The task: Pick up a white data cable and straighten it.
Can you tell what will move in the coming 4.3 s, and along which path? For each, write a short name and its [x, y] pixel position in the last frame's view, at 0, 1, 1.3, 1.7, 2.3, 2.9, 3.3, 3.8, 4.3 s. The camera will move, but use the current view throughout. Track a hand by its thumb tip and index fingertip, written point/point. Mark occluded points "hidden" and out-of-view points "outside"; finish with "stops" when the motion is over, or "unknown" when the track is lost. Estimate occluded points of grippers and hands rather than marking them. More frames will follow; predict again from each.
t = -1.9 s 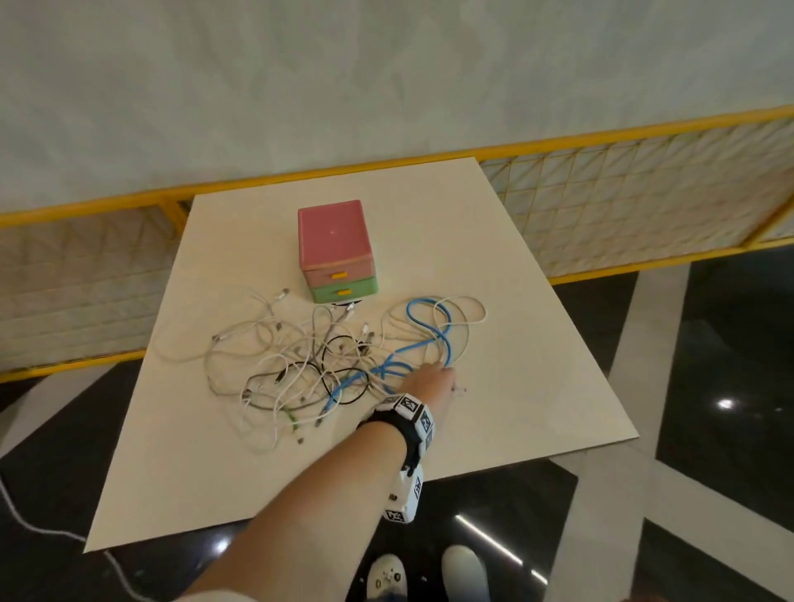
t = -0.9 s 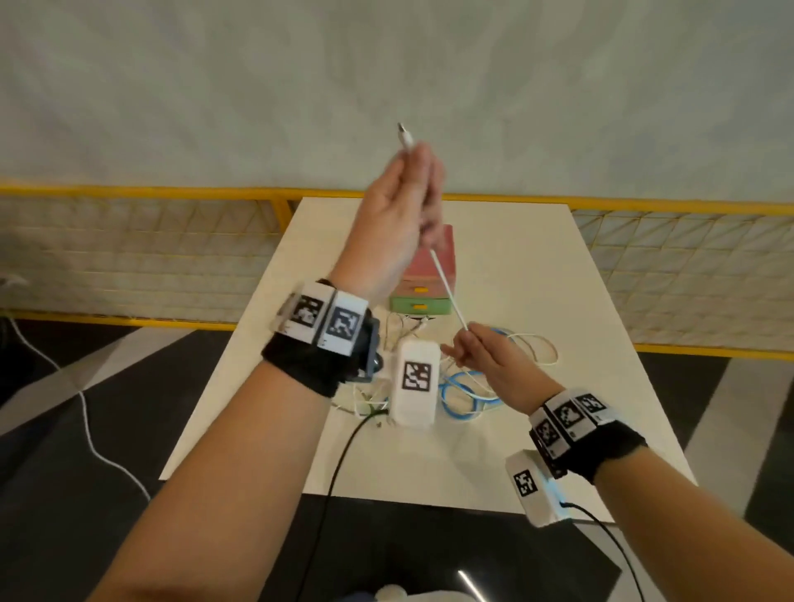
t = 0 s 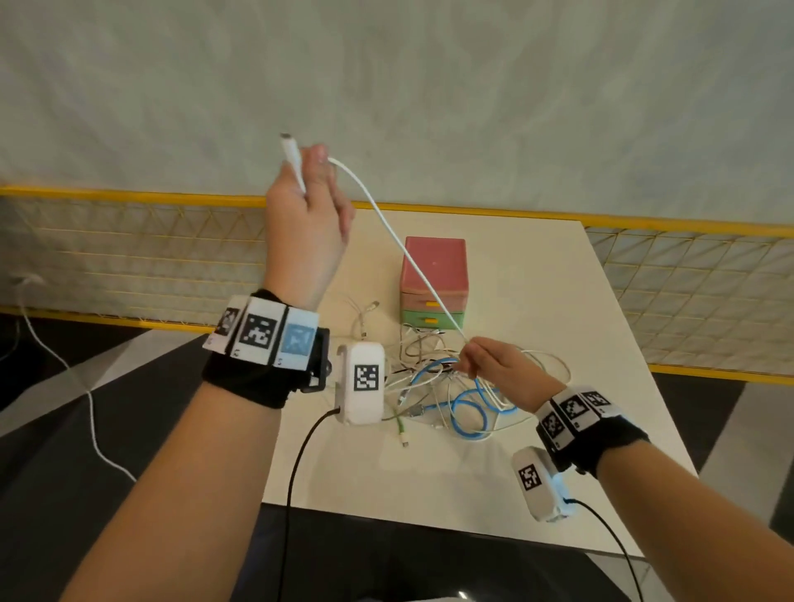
white data cable: [403, 248] [439, 274] [445, 290] [442, 284] [445, 276] [445, 290] [438, 258] [465, 369] [453, 362]
left hand: [316, 147]/[332, 185] [398, 212]/[419, 200] [448, 290]/[440, 310] [429, 244]/[431, 233] [431, 252]/[424, 275] [429, 258]/[425, 283] [451, 266]/[451, 245] [487, 217]/[544, 252] [448, 215]/[481, 266]
right hand: [467, 345]/[466, 371] [466, 324]/[473, 351] [453, 300]/[457, 322] [456, 309]/[456, 334] [463, 297]/[448, 296] [462, 319]/[458, 327] [461, 293]/[453, 285] [481, 348]/[462, 305] [471, 381]/[461, 401]

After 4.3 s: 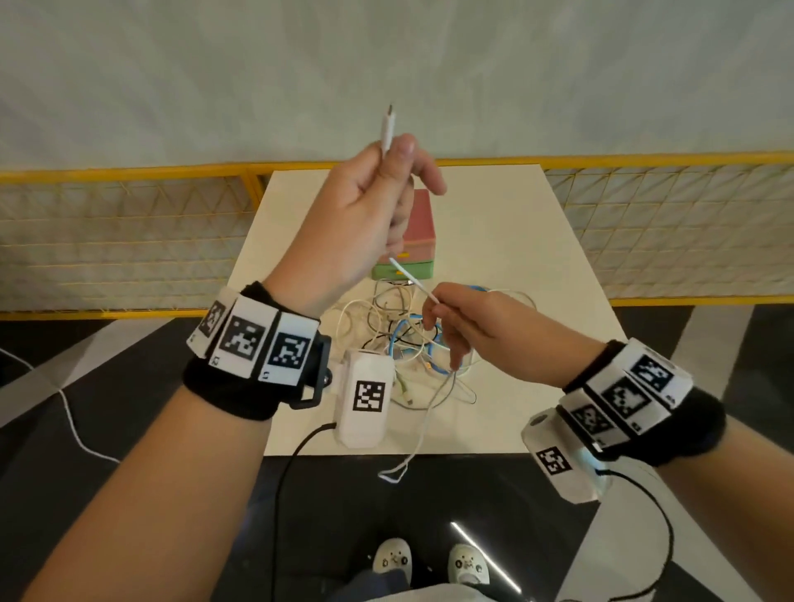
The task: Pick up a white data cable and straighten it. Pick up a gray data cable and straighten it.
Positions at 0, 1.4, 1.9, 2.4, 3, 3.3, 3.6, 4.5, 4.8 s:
white data cable: [419, 285] [358, 360] [385, 473] [411, 444] [352, 414] [334, 452] [345, 431] [348, 440] [354, 444]
gray data cable: hidden [439, 385] [422, 316] [417, 284] [376, 259] [429, 289] [409, 207] [404, 225] [424, 273]
left hand: [399, 137]/[435, 187] [377, 248]/[399, 258] [411, 258]/[424, 279] [426, 233]/[441, 259] [295, 77]/[340, 145] [419, 225]/[429, 231] [365, 147]/[369, 197] [379, 164]/[379, 137] [405, 176]/[395, 222]
right hand: [438, 305]/[432, 326] [452, 353]/[458, 326] [426, 332]/[423, 307] [418, 291]/[412, 308] [435, 305]/[428, 329] [419, 257]/[414, 276] [445, 245]/[440, 271] [434, 247]/[430, 272] [421, 225]/[417, 250]

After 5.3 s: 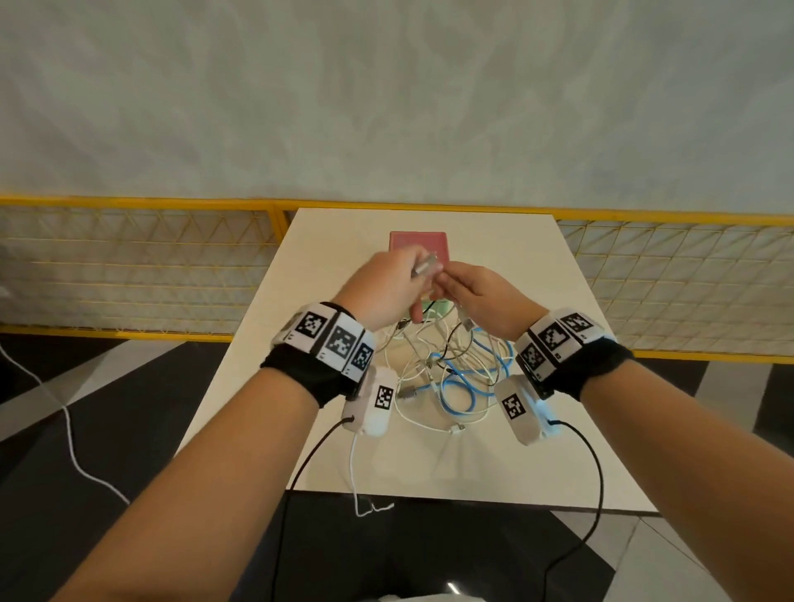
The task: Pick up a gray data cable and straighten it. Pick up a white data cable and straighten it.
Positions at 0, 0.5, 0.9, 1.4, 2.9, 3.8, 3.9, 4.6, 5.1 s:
white data cable: [352, 472] [362, 458] [356, 454] [375, 457] [459, 495] [485, 466] [511, 456] [394, 378] [359, 430]
gray data cable: [427, 266] [435, 230] [449, 257] [517, 360] [467, 372] [451, 298] [438, 308] [391, 367] [364, 394]
white data cable: hidden hidden hidden [466, 432] [466, 432] [466, 432] [466, 432] [466, 432] [432, 436]
left hand: [442, 259]/[438, 263] [379, 179]/[379, 211] [440, 233]/[441, 219] [454, 232]/[454, 241] [520, 252]/[518, 285] [426, 188]/[436, 230] [394, 162]/[408, 205] [412, 253]/[415, 306] [398, 291]/[414, 325]
right hand: [437, 277]/[432, 293] [481, 275]/[477, 290] [477, 253]/[464, 262] [474, 294]/[460, 272] [469, 312]/[449, 316] [460, 327]/[462, 354] [466, 350]/[470, 373] [451, 415]/[438, 412] [432, 438]/[430, 425]

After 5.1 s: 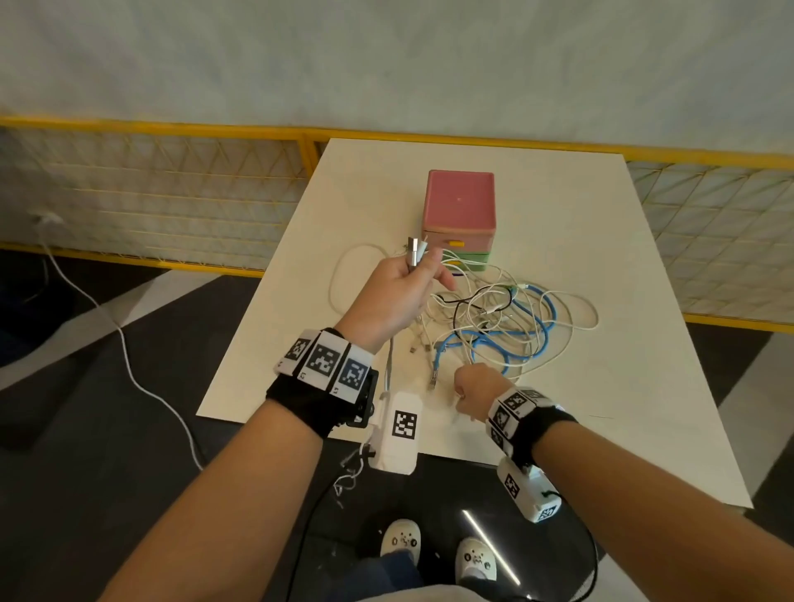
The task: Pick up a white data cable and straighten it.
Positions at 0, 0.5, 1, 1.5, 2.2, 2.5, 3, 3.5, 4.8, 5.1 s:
white data cable: [382, 397] [392, 469] [420, 454] [416, 458] [408, 454] [397, 443] [386, 442] [397, 441] [382, 430] [389, 434]
gray data cable: [390, 360] [408, 363] [431, 342] [436, 326] [407, 327] [368, 290] [402, 301] [402, 420] [382, 407] [402, 289]
white data cable: [459, 400] [470, 294] [513, 265] [469, 274] [491, 259] [467, 201] [489, 183] [496, 220] [458, 175] [476, 199]
left hand: [435, 247]/[450, 288] [472, 274]/[471, 312] [491, 268]/[511, 265] [466, 202]/[488, 205] [497, 232]/[487, 272] [389, 130]/[399, 170] [453, 157]/[455, 192] [497, 215]/[486, 244] [402, 101]/[415, 142] [461, 110]/[469, 152]
right hand: [459, 400]/[457, 386] [472, 290]/[461, 290] [500, 273]/[533, 210] [470, 286]/[457, 296] [487, 250]/[484, 267] [530, 247]/[532, 274] [521, 213]/[516, 237] [493, 222]/[484, 238] [573, 237]/[567, 225] [462, 249]/[448, 243]

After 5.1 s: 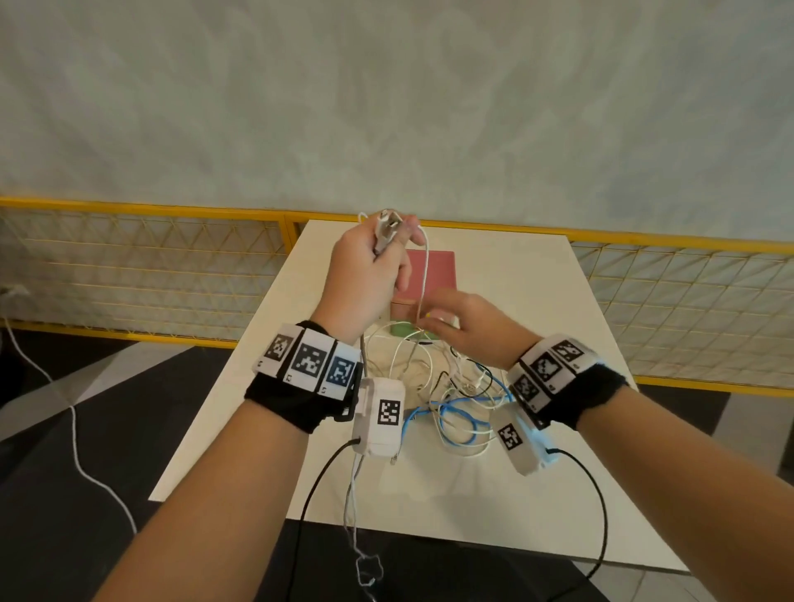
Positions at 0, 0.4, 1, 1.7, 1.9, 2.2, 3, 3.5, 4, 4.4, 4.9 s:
white data cable: [349, 503] [331, 503] [341, 502] [339, 500] [337, 506] [339, 507] [340, 516] [373, 574] [494, 547] [487, 537] [416, 416]
gray data cable: [363, 357] [332, 480] [346, 480] [336, 481] [343, 485] [343, 487] [345, 374] [398, 400] [505, 515] [498, 506] [406, 398]
white data cable: [424, 279] [396, 278] [435, 276] [418, 291] [435, 297] [439, 275] [449, 257] [498, 580] [501, 531] [492, 522] [411, 407]
left hand: [409, 211]/[418, 242] [334, 206]/[347, 217] [387, 246]/[389, 275] [340, 211]/[335, 180] [430, 276]/[439, 263] [386, 256]/[393, 280] [422, 254]/[423, 281] [456, 253]/[466, 331] [495, 294]/[501, 272] [501, 309]/[528, 341] [373, 219]/[383, 287]
right hand: [420, 320]/[408, 315] [462, 326]/[460, 330] [474, 330]/[471, 322] [453, 319]/[440, 325] [436, 299]/[429, 297] [480, 300]/[463, 287] [443, 279]/[445, 257] [445, 361]/[441, 366] [458, 366]/[449, 387] [457, 359]/[441, 378] [427, 461]/[417, 457]

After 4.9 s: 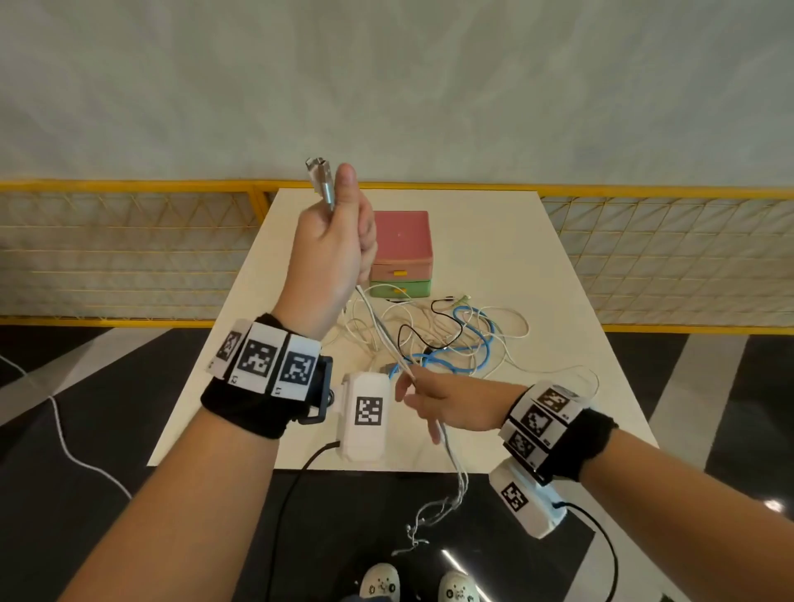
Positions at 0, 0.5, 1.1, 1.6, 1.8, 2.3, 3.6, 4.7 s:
white data cable: [397, 355] [353, 351] [391, 437] [390, 431] [391, 427] [389, 429] [402, 428] [368, 435]
gray data cable: [387, 340] [351, 343] [413, 332] [399, 426] [403, 419] [401, 421] [399, 297] [371, 430]
white data cable: [392, 348] [354, 358] [396, 445] [394, 441] [395, 437] [394, 438] [406, 434] [366, 442]
white data cable: [546, 370] [491, 328] [449, 265] [468, 272] [434, 253] [433, 258] [418, 255] [431, 214]
left hand: [341, 165]/[356, 231] [379, 232]/[399, 273] [438, 249]/[452, 270] [380, 237]/[396, 259] [426, 226]/[443, 251] [422, 241]/[431, 233] [383, 170]/[406, 194] [394, 179]/[402, 215]
right hand: [410, 400]/[401, 398] [491, 338]/[489, 313] [453, 286]/[448, 290] [479, 277]/[468, 279] [444, 298]/[435, 302] [450, 279]/[439, 276] [422, 274]/[419, 301] [451, 252]/[451, 280]

